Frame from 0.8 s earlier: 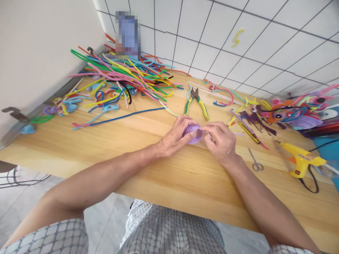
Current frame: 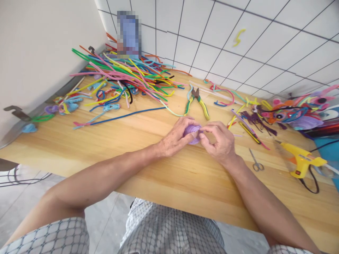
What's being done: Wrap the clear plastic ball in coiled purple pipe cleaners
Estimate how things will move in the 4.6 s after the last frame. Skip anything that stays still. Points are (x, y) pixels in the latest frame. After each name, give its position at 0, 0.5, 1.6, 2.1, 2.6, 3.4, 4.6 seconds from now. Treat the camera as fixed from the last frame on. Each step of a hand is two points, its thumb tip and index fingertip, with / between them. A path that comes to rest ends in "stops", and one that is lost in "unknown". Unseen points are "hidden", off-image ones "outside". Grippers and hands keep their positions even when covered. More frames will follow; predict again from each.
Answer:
left hand: (197, 135)/(199, 126) (193, 129)/(198, 126) (195, 134)/(199, 127) (192, 132)/(198, 127) (197, 137)/(198, 129) (195, 138)/(198, 130) (193, 134)/(195, 120)
right hand: (201, 134)/(199, 131) (197, 135)/(197, 129) (200, 138)/(199, 131) (198, 139)/(198, 131) (202, 137)/(199, 133) (206, 136)/(199, 134) (198, 141)/(198, 131)

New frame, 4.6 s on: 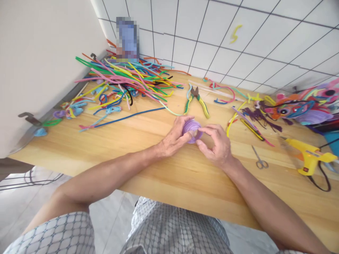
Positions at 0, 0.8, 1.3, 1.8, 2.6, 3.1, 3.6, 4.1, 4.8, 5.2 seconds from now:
right hand: (197, 139)/(197, 129) (196, 139)/(195, 130) (197, 138)/(195, 131) (196, 139)/(195, 130) (196, 138)/(195, 131) (197, 138)/(195, 129) (206, 134)/(196, 130) (196, 139)/(196, 129) stops

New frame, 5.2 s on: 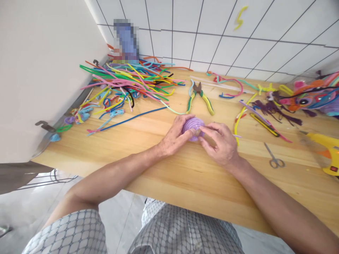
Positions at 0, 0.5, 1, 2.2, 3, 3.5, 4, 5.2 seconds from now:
right hand: (201, 136)/(198, 127) (207, 133)/(200, 129) (209, 133)/(200, 130) (201, 137)/(199, 129) (201, 137)/(197, 127) (207, 134)/(196, 127) stops

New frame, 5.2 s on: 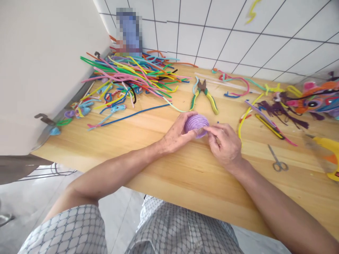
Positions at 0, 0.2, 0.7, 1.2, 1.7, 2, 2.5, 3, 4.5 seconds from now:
clear ball wrapped in purple pipe cleaner: (197, 126) (197, 126) (197, 127) (198, 127) (197, 127) (197, 127) (197, 128) (195, 129) (190, 121)
left hand: (201, 131)/(197, 115) (201, 131)/(196, 115) (197, 129)/(197, 115) (201, 132)/(198, 114) (200, 131)/(197, 114) (199, 129)/(197, 115) (200, 131)/(199, 116) (200, 132)/(200, 120) (194, 123)/(190, 110)

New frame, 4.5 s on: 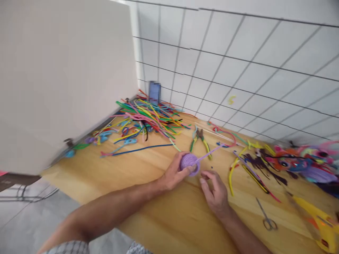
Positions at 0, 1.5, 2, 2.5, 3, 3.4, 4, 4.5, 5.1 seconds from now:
clear ball wrapped in purple pipe cleaner: (190, 164) (192, 170) (198, 175) stops
yellow hot glue gun: (324, 224) outside (326, 214) (239, 177) (239, 175) (237, 177) (236, 181) stops
left hand: (194, 168)/(190, 154) (194, 171)/(193, 158) (198, 177)/(199, 166) (199, 177)/(202, 164) (201, 187)/(202, 165) (201, 187)/(204, 167) (198, 182)/(204, 164) stops
right hand: (203, 179)/(200, 174) (328, 243)/(333, 243) (302, 209)/(302, 216) (220, 177)/(234, 188) (226, 179)/(236, 187) (228, 182)/(238, 191) (230, 182)/(232, 181) stops

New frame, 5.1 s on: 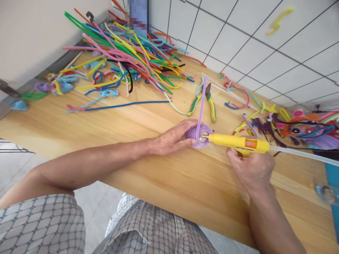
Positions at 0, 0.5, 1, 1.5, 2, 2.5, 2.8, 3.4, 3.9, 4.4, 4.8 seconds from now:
yellow hot glue gun: (244, 144) (243, 144) (244, 144) (244, 144) (244, 143) (244, 144) (244, 144) (245, 144) (249, 143) outside (321, 185)
right hand: (233, 147)/(233, 143) (232, 147)/(233, 146) (233, 147)/(234, 146) (234, 147)/(235, 150) (234, 148)/(235, 153) (235, 148)/(234, 151) (235, 148)/(233, 148) (235, 148)/(234, 150) (236, 147)/(236, 150) (309, 162)/(305, 169) (302, 181)/(305, 184)

